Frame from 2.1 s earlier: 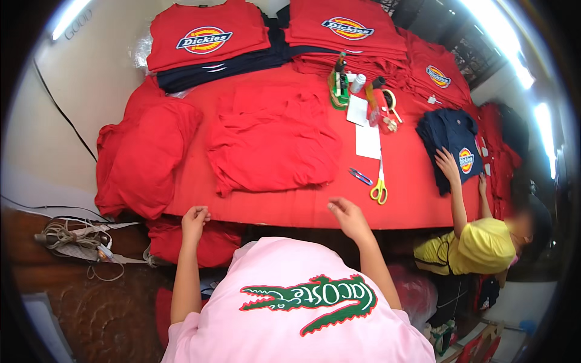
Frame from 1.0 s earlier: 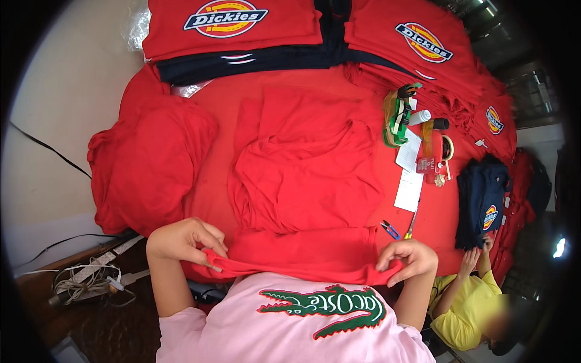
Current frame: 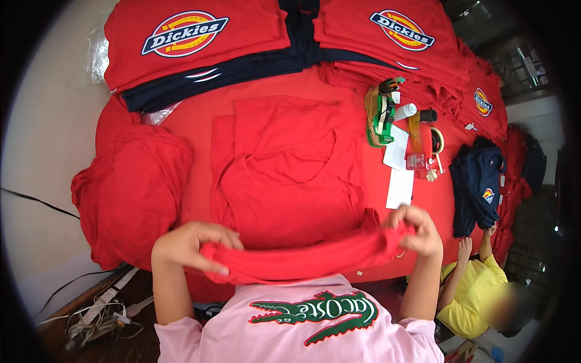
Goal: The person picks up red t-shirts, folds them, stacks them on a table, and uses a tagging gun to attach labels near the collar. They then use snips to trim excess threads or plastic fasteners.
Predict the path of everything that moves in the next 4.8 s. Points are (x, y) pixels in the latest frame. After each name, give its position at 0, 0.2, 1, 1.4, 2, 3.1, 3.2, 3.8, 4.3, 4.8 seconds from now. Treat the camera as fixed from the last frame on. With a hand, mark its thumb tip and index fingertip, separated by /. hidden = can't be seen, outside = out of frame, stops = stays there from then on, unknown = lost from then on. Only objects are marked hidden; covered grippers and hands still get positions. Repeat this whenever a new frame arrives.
small stack of red t-shirts: (292, 213) (299, 196) (287, 249) (294, 290) (342, 341) outside outside (253, 220) stops
large pile of red t-shirts: (134, 195) (134, 195) (134, 195) (134, 195) (134, 195) (134, 195) (134, 195) (134, 195) (145, 192) (152, 190)
left hand: (226, 274)/(227, 256) (242, 202)/(237, 187) (256, 288)/(252, 269) (276, 314)/(274, 303) (281, 333)/(287, 333) outside outside (115, 186)/(105, 178) (100, 173)/(97, 151) (126, 169)/(120, 148)
right hand: (398, 242)/(394, 231) (362, 175)/(358, 151) (325, 257)/(325, 247) (323, 312)/(325, 308) (378, 328)/(376, 324) (388, 350)/(402, 339) (413, 320)/(430, 313) (347, 250)/(349, 231) (352, 233)/(356, 224) (350, 234)/(354, 227)

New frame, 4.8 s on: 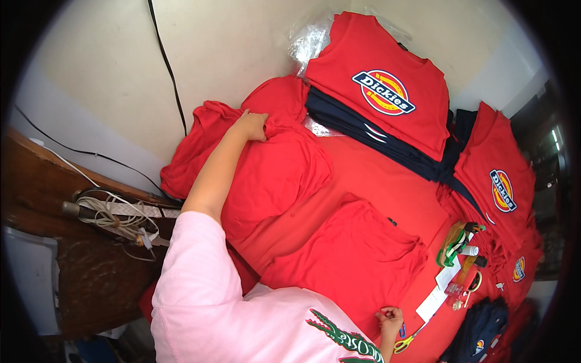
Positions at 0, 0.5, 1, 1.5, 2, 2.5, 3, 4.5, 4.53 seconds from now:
large pile of red t-shirts: (263, 172) (250, 188) (257, 172) (245, 171) (237, 192) (232, 195) (232, 201) (220, 253) (222, 256)
left hand: (260, 139)/(266, 118) (247, 186)/(249, 176) (266, 189)/(256, 170) (270, 190)/(261, 173) (247, 219)/(247, 208) (242, 200)/(237, 185) (214, 207)/(213, 192) (183, 245)/(196, 226) (183, 257)/(192, 234)
right hand: (375, 316)/(383, 312) (378, 302)/(390, 295) (314, 197)/(341, 160) (304, 170)/(299, 152) (256, 231)/(249, 215) (277, 224)/(258, 210) (271, 257)/(264, 221) (218, 276)/(222, 246) (218, 271)/(220, 249)

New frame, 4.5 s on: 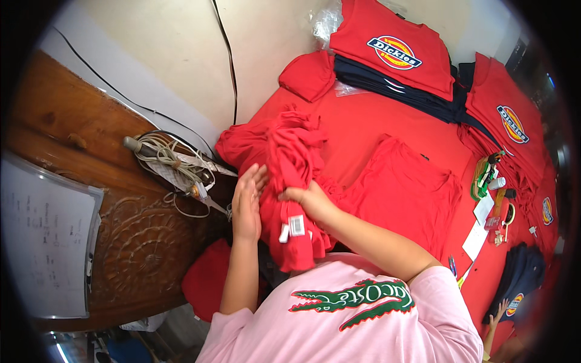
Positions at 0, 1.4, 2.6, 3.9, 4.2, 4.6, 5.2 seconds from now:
large pile of red t-shirts: (286, 177) outside (366, 295) (369, 316) (364, 324) (364, 300) (396, 220)
right hand: (281, 195)/(280, 180) outside (433, 340)/(428, 333) (409, 323)/(402, 315) (401, 325)/(393, 318) (420, 305)/(410, 296) (453, 255)/(445, 251)

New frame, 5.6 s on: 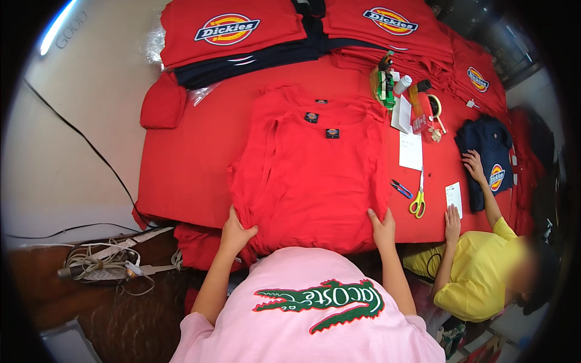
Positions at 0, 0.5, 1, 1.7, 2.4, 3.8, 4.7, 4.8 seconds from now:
large pile of red t-shirts: (313, 181) (318, 186) (315, 184) (317, 198) (328, 204) (385, 206) (326, 161) (326, 161)
left hand: (256, 228)/(235, 203) (256, 181)/(244, 158) (253, 133)/(251, 128) (233, 153)/(231, 147) (264, 179)/(268, 159) (147, 174)/(170, 128) (307, 134)/(301, 108) (307, 132)/(299, 106)
right hand: (370, 212)/(379, 205) (388, 168)/(397, 150) (375, 139)/(380, 134) (391, 178)/(390, 169) (374, 157)/(370, 151) (467, 173)/(486, 150) (328, 148)/(347, 126) (328, 158)/(345, 136)

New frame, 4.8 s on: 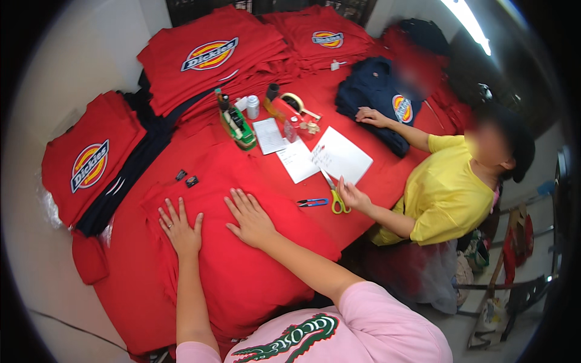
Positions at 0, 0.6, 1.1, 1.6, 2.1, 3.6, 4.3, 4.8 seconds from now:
left hand: (199, 215)/(178, 199) (201, 233)/(179, 222) (183, 177)/(176, 170) (176, 114)/(175, 90) (174, 106)/(170, 91) (208, 254)/(186, 247) (199, 261)/(184, 248) (199, 260)/(183, 247)
right hand: (228, 226)/(228, 197) (279, 266)/(269, 245) (279, 164)/(272, 160) (241, 82)/(238, 74) (239, 91)/(236, 85) (326, 191)/(325, 170) (326, 209)/(322, 192) (328, 205)/(326, 191)

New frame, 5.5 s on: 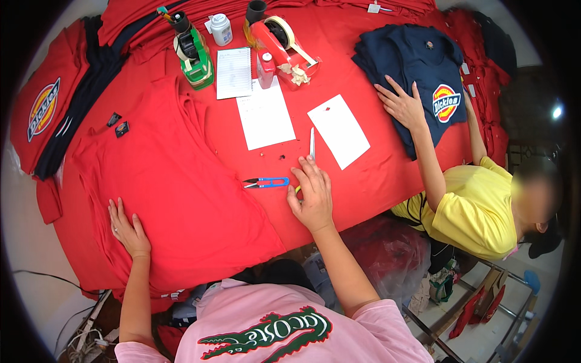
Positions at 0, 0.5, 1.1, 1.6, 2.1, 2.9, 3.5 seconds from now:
yellow-handled scissors: (311, 154) (311, 154) (311, 154) (311, 154) (311, 154) (310, 173) (322, 169)
right hand: (293, 187)/(296, 169) (294, 186)/(296, 169) (294, 186)/(295, 170) (294, 187)/(296, 170) (295, 187)/(297, 169) (305, 187)/(311, 166) (316, 183)/(326, 148)

